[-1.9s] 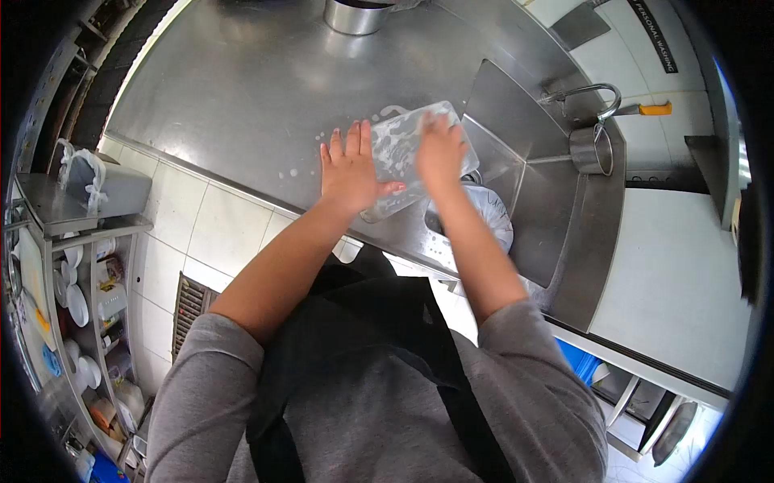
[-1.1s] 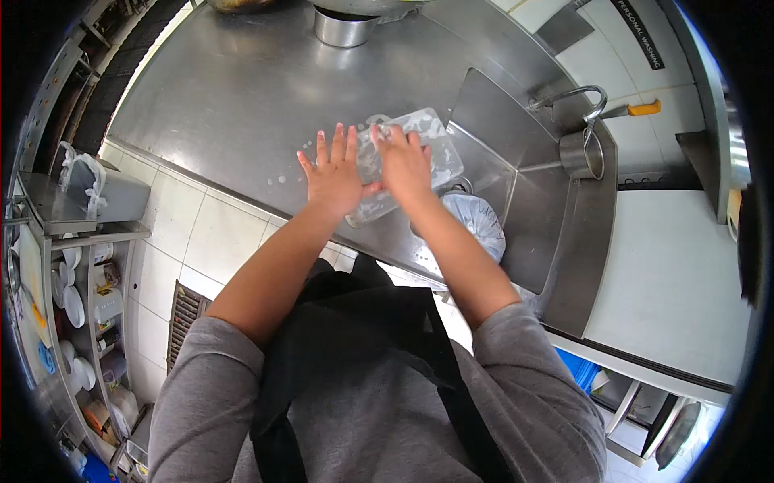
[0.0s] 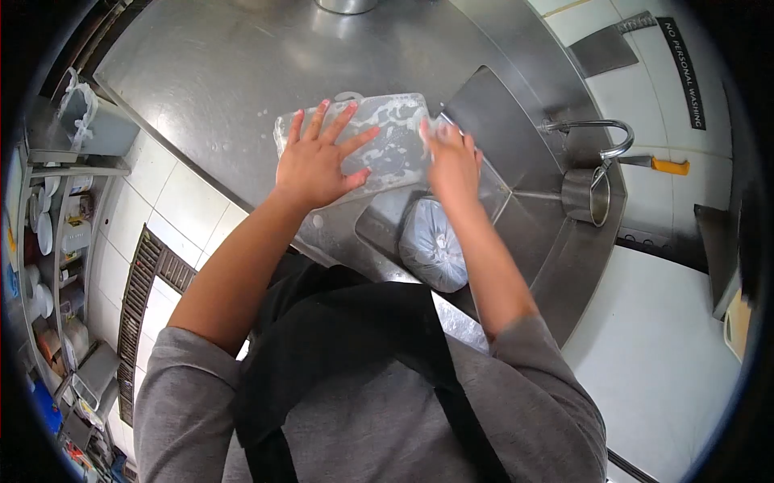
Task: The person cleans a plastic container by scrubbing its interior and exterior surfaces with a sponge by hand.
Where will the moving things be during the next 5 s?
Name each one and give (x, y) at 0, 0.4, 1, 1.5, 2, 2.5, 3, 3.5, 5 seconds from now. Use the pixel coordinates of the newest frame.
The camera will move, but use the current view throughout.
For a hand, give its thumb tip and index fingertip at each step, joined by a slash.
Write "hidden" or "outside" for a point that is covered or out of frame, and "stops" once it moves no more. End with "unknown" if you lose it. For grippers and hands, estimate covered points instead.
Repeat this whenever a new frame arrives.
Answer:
clear plastic container: (357, 147) hidden hidden hidden hidden (356, 147) (365, 145) (372, 143) (376, 148)
soapy sponge: (440, 130) (439, 146) (388, 155) (423, 115) (405, 152) (416, 113) (434, 105) (441, 133) (432, 179)
right hand: (441, 156)/(423, 126) (442, 169)/(424, 140) (381, 176)/(378, 151) (413, 138)/(415, 129) (399, 169)/(401, 156) (404, 138)/(408, 122) (425, 124)/(427, 100) (443, 155)/(436, 122) (423, 192)/(425, 172)

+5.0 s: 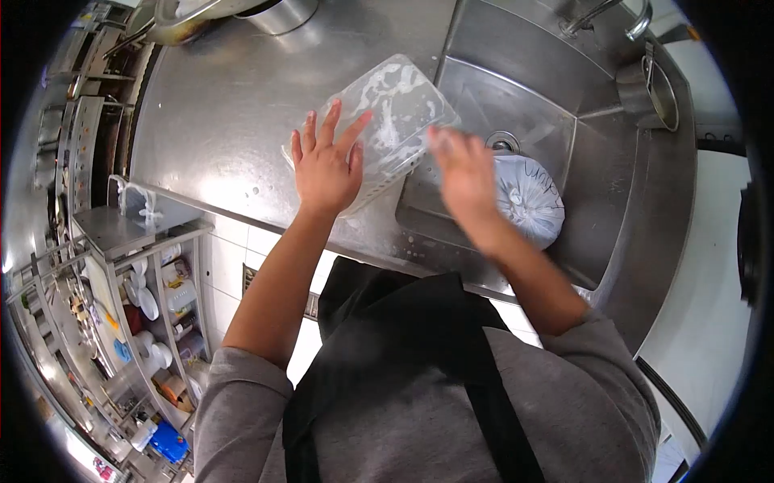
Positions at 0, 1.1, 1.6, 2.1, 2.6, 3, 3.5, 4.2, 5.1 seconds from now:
clear plastic container: (373, 135) (370, 136) (365, 138) (363, 138) (368, 135) (365, 136) (362, 136) (363, 132) (410, 180)
soapy sponge: (445, 141) (377, 181) (424, 136) (432, 85) (379, 104) (381, 87) (328, 114) (416, 57) (452, 173)
left hand: (359, 147)/(367, 116) (326, 136)/(286, 126) (323, 136)/(287, 127) (304, 139)/(286, 126) (303, 139)/(288, 125) (299, 141)/(286, 126) (298, 139)/(286, 127) (292, 140)/(286, 129) (377, 162)/(360, 127)
right hand: (441, 159)/(434, 137) (387, 202)/(367, 179) (431, 156)/(411, 133) (426, 119)/(414, 98) (377, 127)/(377, 115) (383, 110)/(382, 97) (331, 129)/(327, 112) (404, 74)/(395, 49) (463, 194)/(438, 165)

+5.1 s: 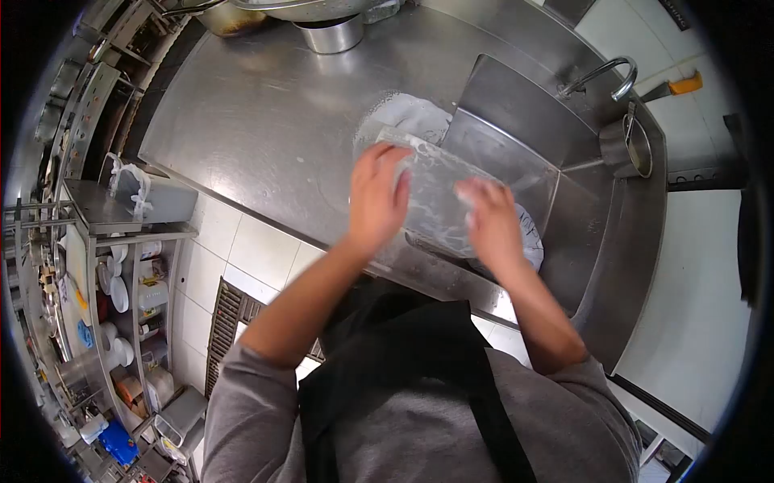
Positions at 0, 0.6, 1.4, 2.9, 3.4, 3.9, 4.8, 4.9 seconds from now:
clear plastic container: (435, 196) (402, 175) (396, 177) (387, 181) (388, 180) stops
soapy sponge: (468, 196) (480, 168) (439, 140) (406, 124) (409, 122) (356, 162) (392, 126) (389, 134)
left hand: (411, 177)/(405, 145) (365, 173)/(348, 143) (365, 179)/(352, 150) (355, 173)/(333, 166) (346, 173)/(332, 167) (332, 180)/(325, 168) stops
right hand: (474, 214)/(459, 187) (480, 181)/(482, 152) (434, 161)/(432, 139) (405, 145)/(399, 121) (408, 139)/(401, 121) (368, 170)/(356, 154) (389, 151)/(385, 135) (387, 158)/(383, 142)

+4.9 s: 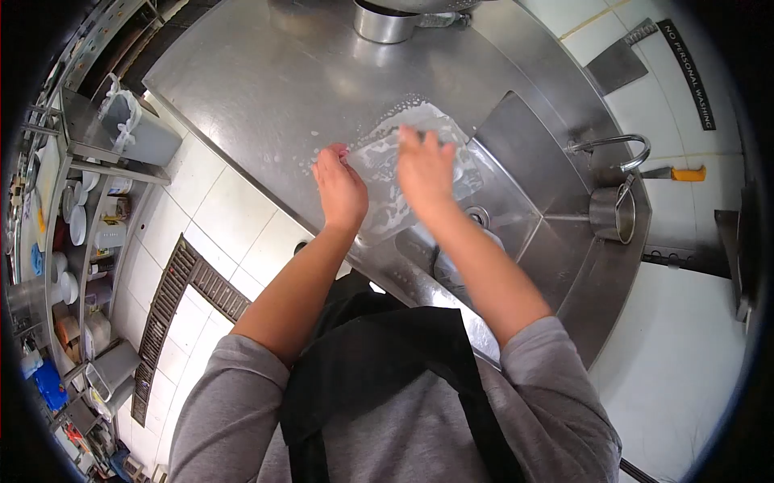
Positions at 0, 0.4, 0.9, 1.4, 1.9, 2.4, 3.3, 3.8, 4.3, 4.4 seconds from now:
clear plastic container: (405, 179) (406, 176) (412, 173) (411, 177) (411, 181) (419, 182) (406, 165) stops
soapy sponge: (414, 138) (420, 137) (390, 162) (432, 150) (473, 154) (459, 189) (452, 206) (455, 174) (453, 149) (453, 137)
left hand: (342, 164)/(342, 150) (342, 163)/(343, 149) (346, 164)/(353, 150) (348, 165)/(359, 159) (355, 166)/(365, 161) (384, 160)/(391, 137) (434, 164)/(435, 126) stops
right hand: (404, 160)/(404, 143) (407, 156)/(409, 138) (391, 173)/(391, 150) (417, 170)/(419, 156) (444, 176)/(450, 154) (451, 206)/(455, 175) (450, 205)/(454, 190) (451, 174)/(450, 167) (453, 155)/(450, 142) (450, 143)/(448, 132)

